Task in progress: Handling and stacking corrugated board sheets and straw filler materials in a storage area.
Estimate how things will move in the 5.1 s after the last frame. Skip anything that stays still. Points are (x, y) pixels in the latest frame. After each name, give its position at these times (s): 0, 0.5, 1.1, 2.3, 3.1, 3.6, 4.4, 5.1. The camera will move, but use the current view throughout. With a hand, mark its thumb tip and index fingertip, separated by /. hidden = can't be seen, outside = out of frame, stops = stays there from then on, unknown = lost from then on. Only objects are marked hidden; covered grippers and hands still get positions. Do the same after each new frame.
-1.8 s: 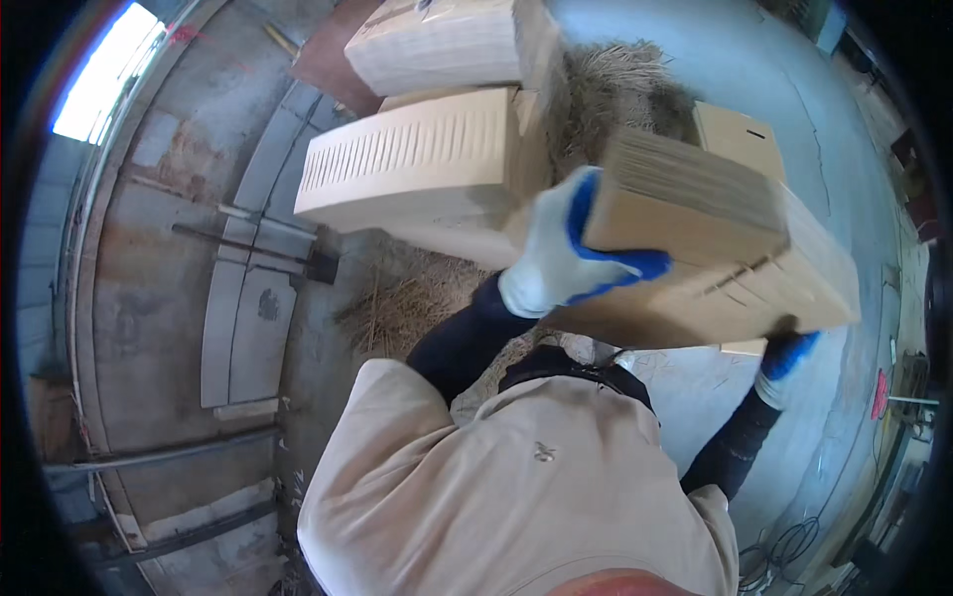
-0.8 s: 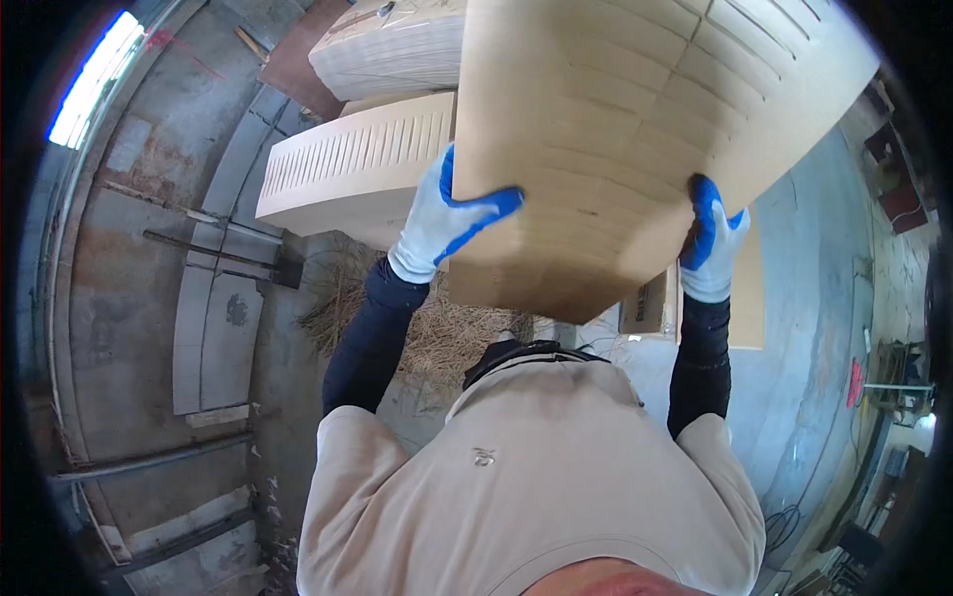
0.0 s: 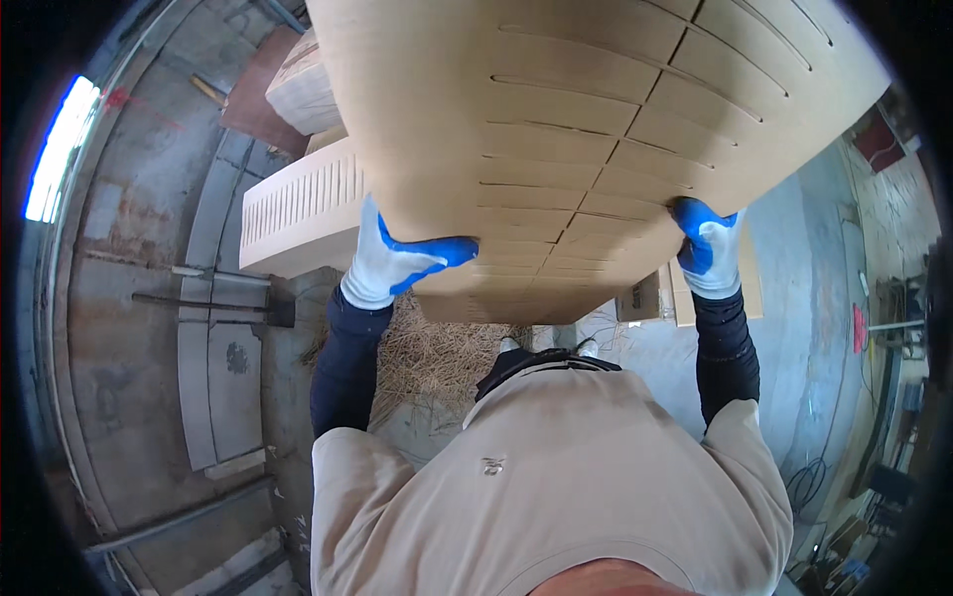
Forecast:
bundle of slotted cardboard sheets: (596, 171) (546, 190) (560, 168) (596, 195) (491, 199) (418, 197) (415, 213) (414, 224)
left hand: (462, 258)/(450, 187) (427, 257)/(415, 181) (484, 187)/(452, 138) (537, 180)/(525, 154) (432, 173)/(431, 162) (377, 176)/(383, 174) (377, 173)/(357, 187) (365, 185)/(350, 191)
right hand: (698, 205)/(703, 169) (666, 179)/(646, 174) (686, 144)/(655, 130) (645, 221)/(647, 207) (552, 195)/(550, 183) (461, 189)/(466, 189) (459, 201)/(468, 201) (460, 228)/(460, 226)

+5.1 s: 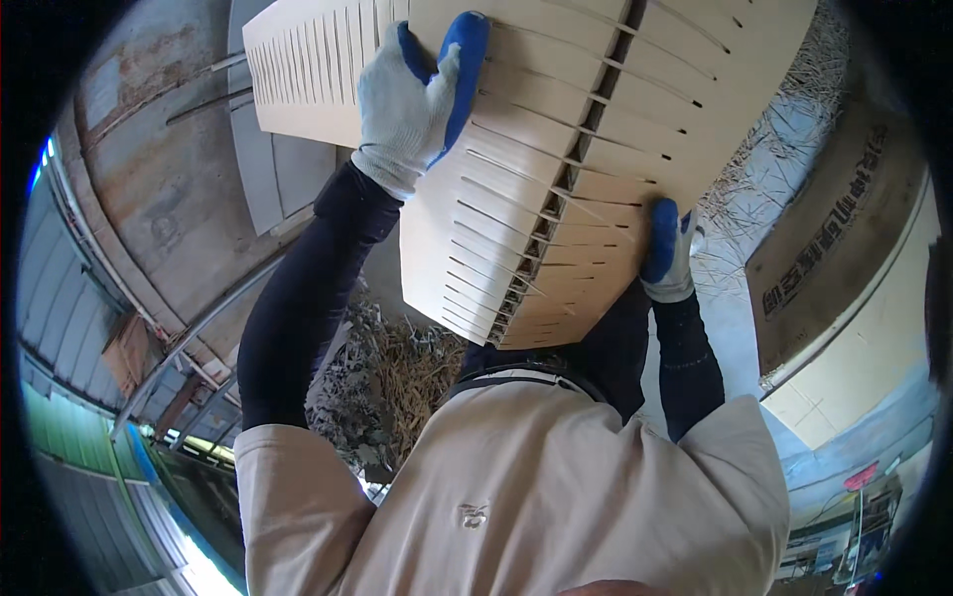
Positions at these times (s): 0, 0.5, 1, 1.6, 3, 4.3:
bundle of slotted cardboard sheets: (566, 171) (559, 137) (581, 191) (561, 161) outside (785, 574)
left hand: (463, 49)/(426, 49) (476, 28)/(436, 38) (570, 54)/(485, 16) (479, 2)/(457, 6) outside (796, 453)/(821, 452)
right hand: (653, 197)/(656, 174) (661, 209)/(669, 176) (660, 246)/(690, 219) (677, 255)/(685, 217) (720, 562)/(770, 564) outside

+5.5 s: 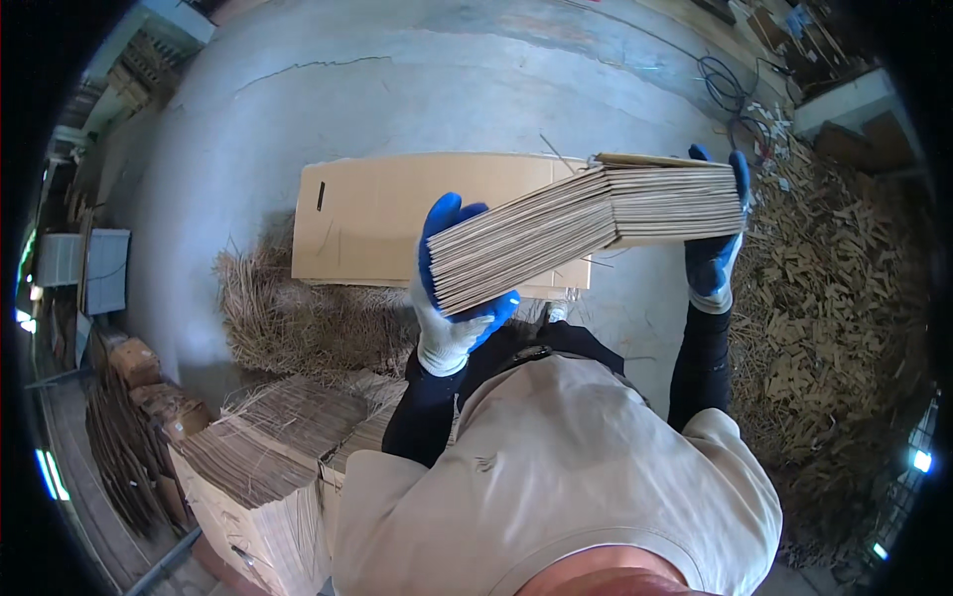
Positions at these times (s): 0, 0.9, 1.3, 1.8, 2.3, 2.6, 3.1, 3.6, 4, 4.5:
bundle of slotted cardboard sheets: (593, 216) (584, 291) (603, 290) (570, 169) (555, 194) (584, 239) (544, 203) (555, 211) (583, 211) (563, 233)
left hand: (518, 300)/(435, 197) (485, 314)/(488, 225) (450, 183)/(479, 165) (432, 177)/(429, 125) (477, 260)/(409, 206) (461, 299)/(421, 186) (445, 267)/(388, 173) (512, 271)/(488, 142) (528, 258)/(515, 171) (534, 273)/(526, 179)
right hand: (711, 261)/(731, 151) (698, 296)/(662, 188) (727, 249)/(681, 168) (699, 143)/(685, 79) (645, 232)/(674, 148) (711, 249)/(694, 125) (662, 240)/(663, 127) (659, 251)/(672, 113) (692, 258)/(684, 118) (595, 246)/(571, 146)

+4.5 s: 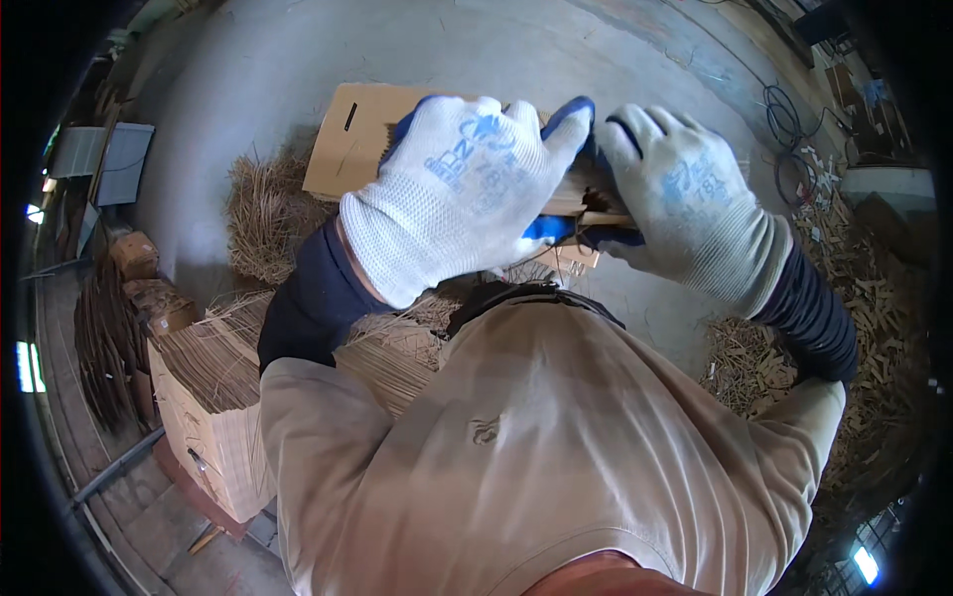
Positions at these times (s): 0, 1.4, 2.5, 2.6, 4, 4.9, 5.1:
bundle of slotted cardboard sheets: (578, 191) (579, 218) (570, 182) (571, 182) (529, 206) (498, 203) (514, 201)
left hand: (537, 225)/(551, 125) (500, 248)/(527, 173) (497, 223)/(508, 144) (498, 221)/(509, 138) (470, 194)/(463, 114) (438, 173)/(450, 137) (422, 167)/(449, 142)
right hand: (608, 215)/(606, 105) (635, 228)/(629, 168) (665, 207)/(661, 127) (660, 207)/(656, 124) (668, 201)/(664, 127) (621, 226)/(599, 110) (704, 220)/(737, 55)

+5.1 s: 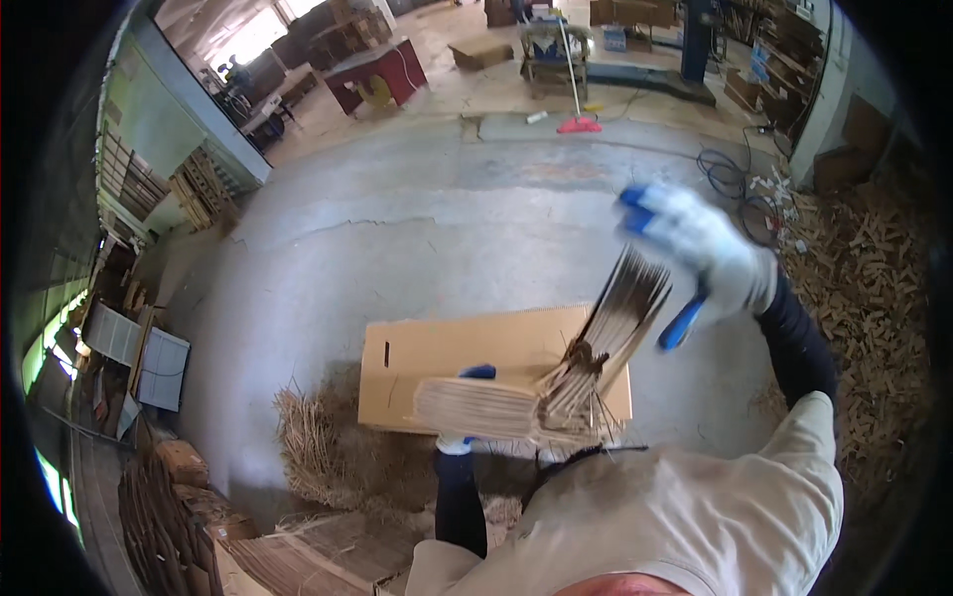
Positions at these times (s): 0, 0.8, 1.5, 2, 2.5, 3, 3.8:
bundle of slotted cardboard sheets: (548, 395) (536, 365) (545, 365) (540, 324) (546, 342) (579, 382) (537, 265)
left hand: (469, 390)/(483, 364) (463, 382)/(473, 360) (494, 382)/(489, 334) (426, 349)/(441, 324) (459, 365)/(458, 337) (497, 390)/(503, 352) (482, 340)/(479, 323)
right hand: (677, 344)/(643, 218) (603, 337)/(598, 309) (621, 338)/(613, 301) (618, 317)/(616, 275) (639, 325)/(623, 286) (636, 367)/(633, 311) (618, 326)/(612, 268)

